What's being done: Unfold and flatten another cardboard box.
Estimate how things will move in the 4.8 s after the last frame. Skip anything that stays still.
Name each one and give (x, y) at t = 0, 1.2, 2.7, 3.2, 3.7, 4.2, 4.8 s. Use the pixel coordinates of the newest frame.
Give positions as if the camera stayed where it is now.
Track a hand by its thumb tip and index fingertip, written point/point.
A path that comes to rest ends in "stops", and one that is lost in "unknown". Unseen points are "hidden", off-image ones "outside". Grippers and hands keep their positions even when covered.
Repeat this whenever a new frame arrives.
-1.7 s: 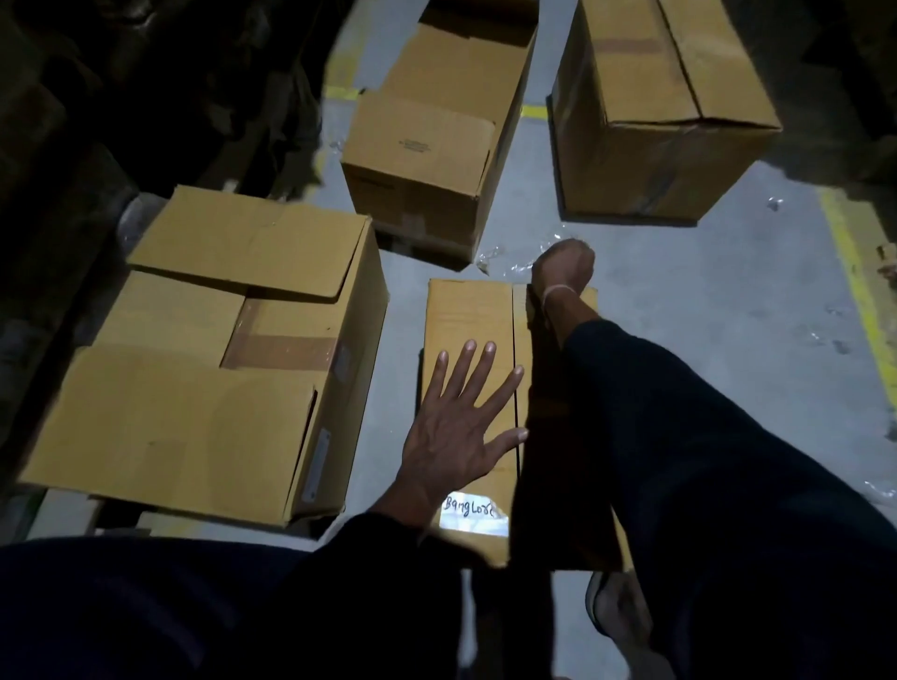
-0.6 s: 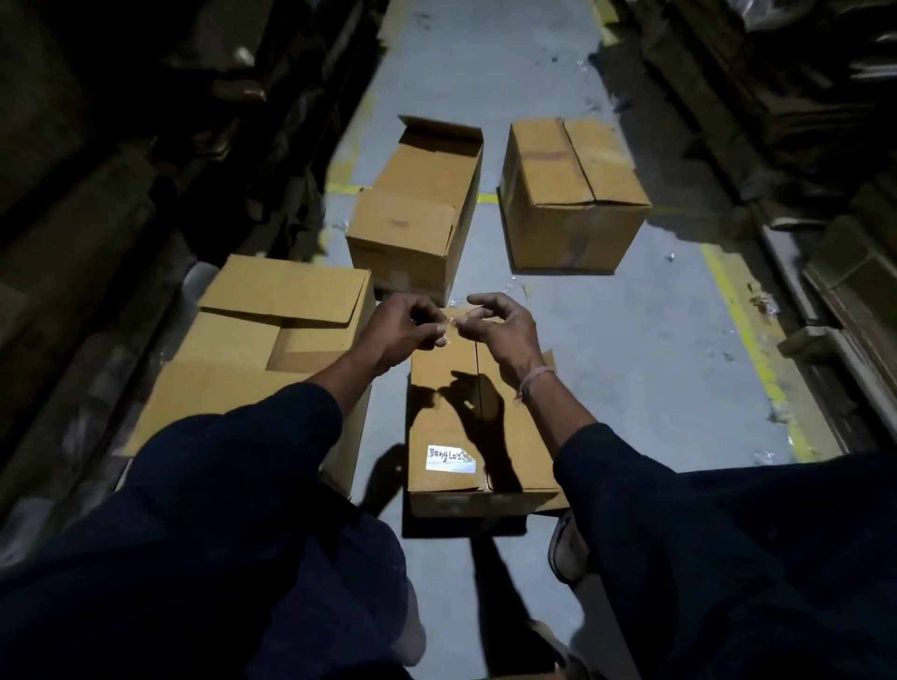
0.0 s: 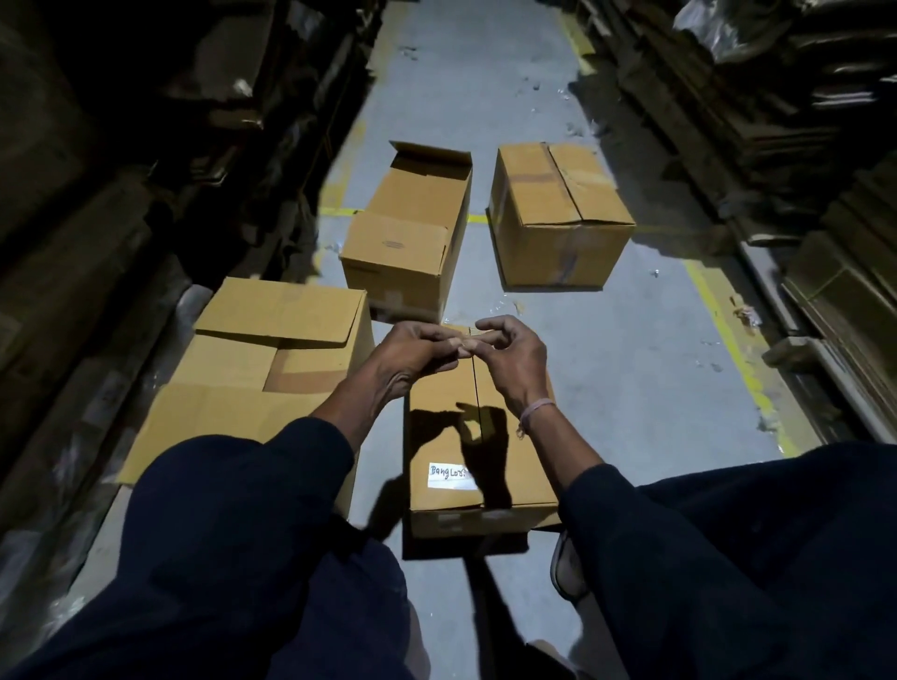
small cardboard box with white labels: (479, 437) (479, 437) (479, 437) (482, 422) stops
left hand: (460, 348)/(466, 343) (480, 355)/(462, 340) (466, 427)/(443, 380) (494, 427)/(444, 379) (498, 425)/(437, 379) (488, 426)/(430, 376) (492, 422)/(427, 372)
right hand: (472, 345)/(480, 331) (570, 322)/(575, 304) (477, 409)/(511, 377) (480, 408)/(520, 383) (595, 373)/(582, 394) (569, 441)/(565, 428) (549, 439)/(554, 429)

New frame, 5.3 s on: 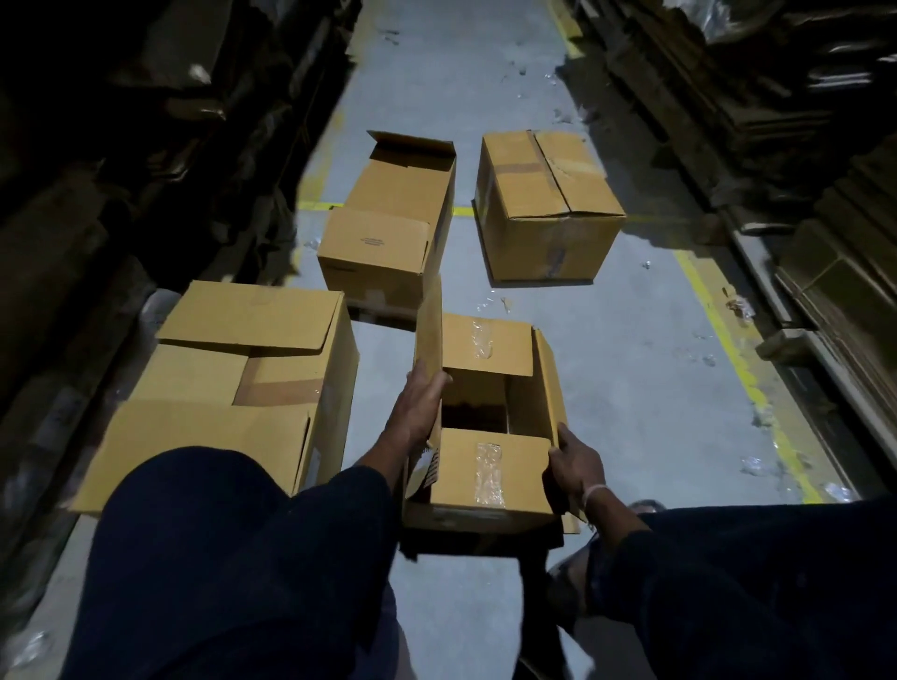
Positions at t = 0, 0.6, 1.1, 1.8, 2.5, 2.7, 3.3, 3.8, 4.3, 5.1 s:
small cardboard box with white labels: (485, 421) (464, 432) (468, 432) (477, 426) (482, 414) (489, 413) (472, 428) (486, 428) (470, 396) (528, 394)
left hand: (448, 370)/(437, 359) (347, 499)/(348, 507) (377, 477)/(394, 499) (395, 462)/(409, 477) (406, 427)/(422, 459) (408, 422)/(427, 449) (403, 449)/(420, 480) (476, 487)/(445, 465) (568, 446)/(545, 409) (516, 387)/(471, 352)
right hand: (554, 447)/(553, 426) (536, 458)/(544, 457) (394, 489)/(405, 406) (443, 542)/(432, 507) (418, 447)/(424, 429) (415, 450)/(423, 429) (472, 507)/(505, 461) (552, 475)/(557, 497) (574, 401)/(566, 437) (507, 476)/(499, 447)

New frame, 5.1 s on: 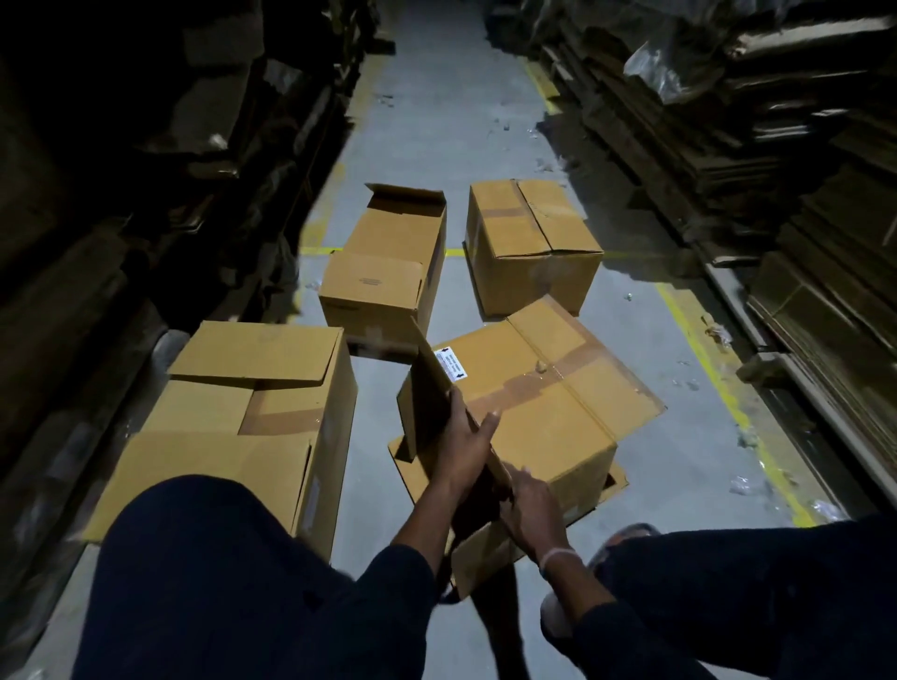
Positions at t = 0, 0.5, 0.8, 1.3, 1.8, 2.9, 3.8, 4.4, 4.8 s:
small cardboard box with white labels: (516, 414) (510, 418) (496, 409) (490, 386) (484, 387) (498, 429) (522, 439) stops
left hand: (503, 406)/(462, 376) (482, 422)/(450, 392) (463, 409)/(438, 381) (508, 412)/(484, 398) (481, 429)/(491, 417) (443, 447)/(459, 430) (435, 487)/(436, 455) (418, 471)/(404, 455) (421, 433)/(405, 451)
right hand: (500, 494)/(492, 467) (470, 462)/(471, 434) (463, 456)/(458, 427) (523, 428)/(505, 427) (507, 452)/(490, 443) (493, 459)/(470, 429) (477, 484)/(478, 451) (456, 518)/(460, 471) (458, 499)/(471, 463)

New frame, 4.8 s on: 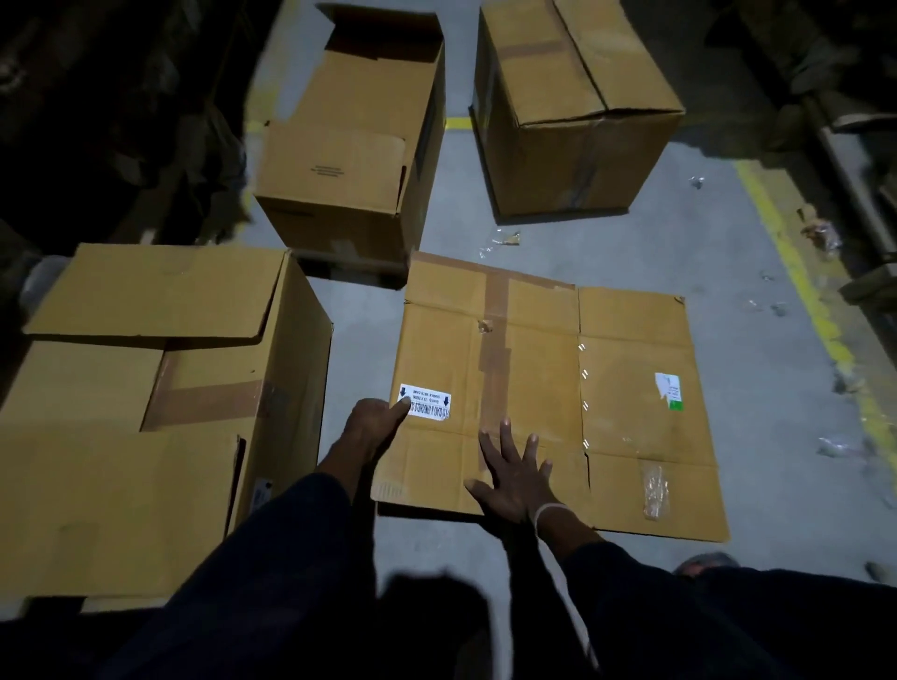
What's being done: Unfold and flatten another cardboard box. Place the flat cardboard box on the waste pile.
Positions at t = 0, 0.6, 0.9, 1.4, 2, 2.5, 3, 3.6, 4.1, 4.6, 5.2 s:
small cardboard box with white labels: (549, 400) (647, 442) (684, 437) outside outside hidden hidden hidden hidden hidden hidden
left hand: (414, 397)/(392, 423) (527, 406)/(527, 411) (591, 414)/(571, 426) outside/(646, 95) outside unknown
right hand: (466, 485)/(482, 432) (522, 431)/(537, 389) (593, 483)/(570, 459) unknown

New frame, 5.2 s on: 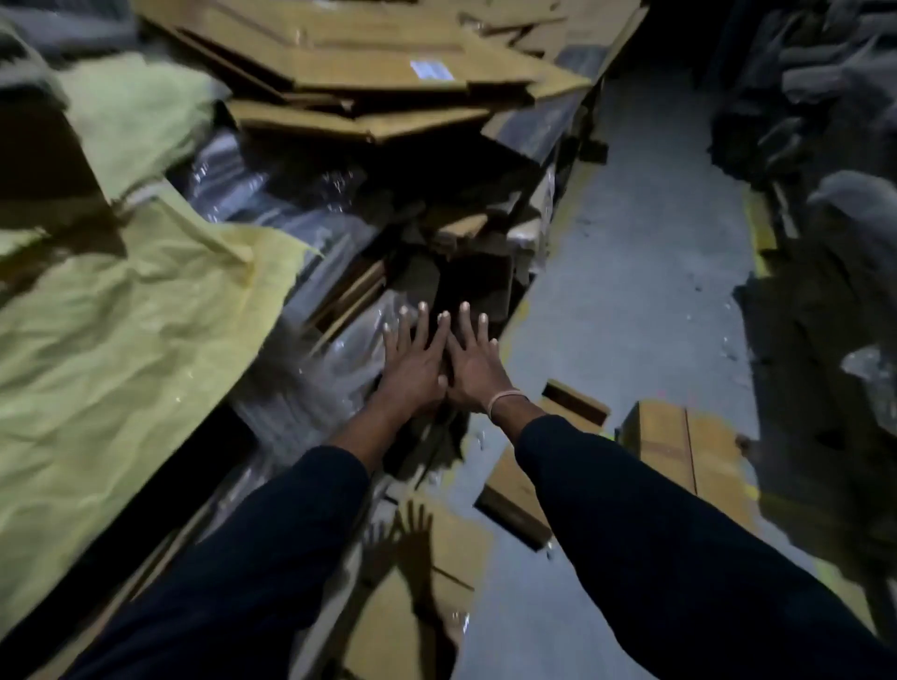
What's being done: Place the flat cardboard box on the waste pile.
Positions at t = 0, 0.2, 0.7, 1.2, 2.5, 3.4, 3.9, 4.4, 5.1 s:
large cardboard box with brown tape: (406, 589) (406, 589) (406, 589) (406, 589) (470, 657) outside outside outside outside
left hand: (440, 379)/(441, 312) (452, 466)/(451, 404) (438, 595)/(422, 551) (426, 638)/(416, 601) outside outside outside outside outside
right hand: (443, 378)/(447, 317) (459, 467)/(461, 409) (464, 593)/(462, 541) (435, 656)/(441, 607) outside outside outside outside outside

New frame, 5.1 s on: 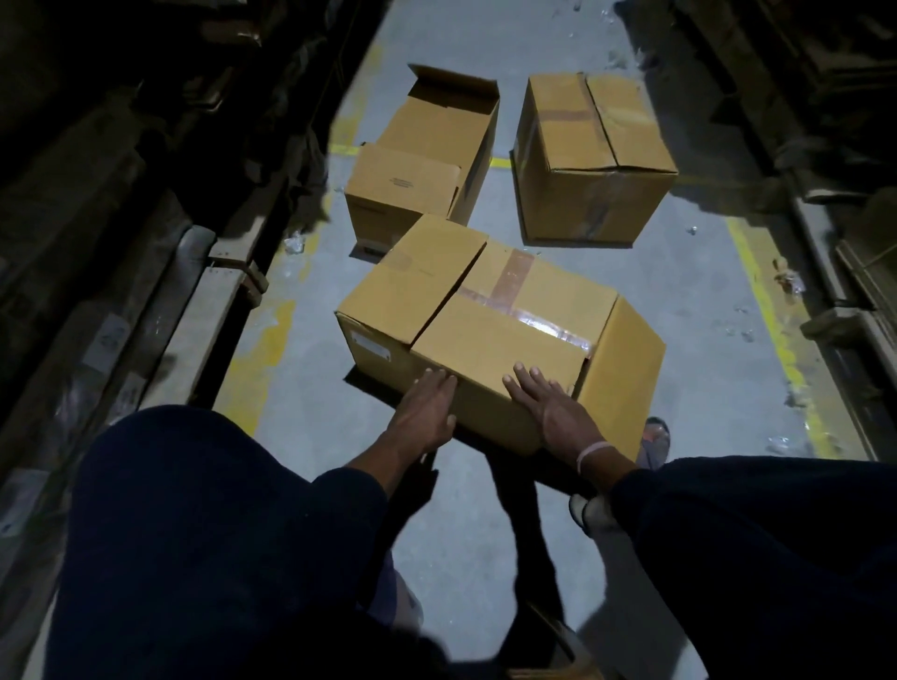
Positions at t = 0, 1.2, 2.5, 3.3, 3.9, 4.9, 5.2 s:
large cardboard box with brown tape: (493, 336) (508, 326) (528, 327) (535, 356) (539, 342) (532, 322) (534, 333)
left hand: (451, 414)/(449, 372) (377, 345)/(381, 347) (410, 380)/(412, 396) (417, 380)/(423, 395) (424, 379)/(429, 397) (428, 380)/(425, 397) (368, 367)/(304, 369)
right hand: (546, 410)/(510, 371) (380, 361)/(374, 330) (424, 325)/(440, 290) (464, 444)/(472, 409) (446, 302)/(468, 277) (390, 332)/(424, 289) (376, 393)/(401, 346)

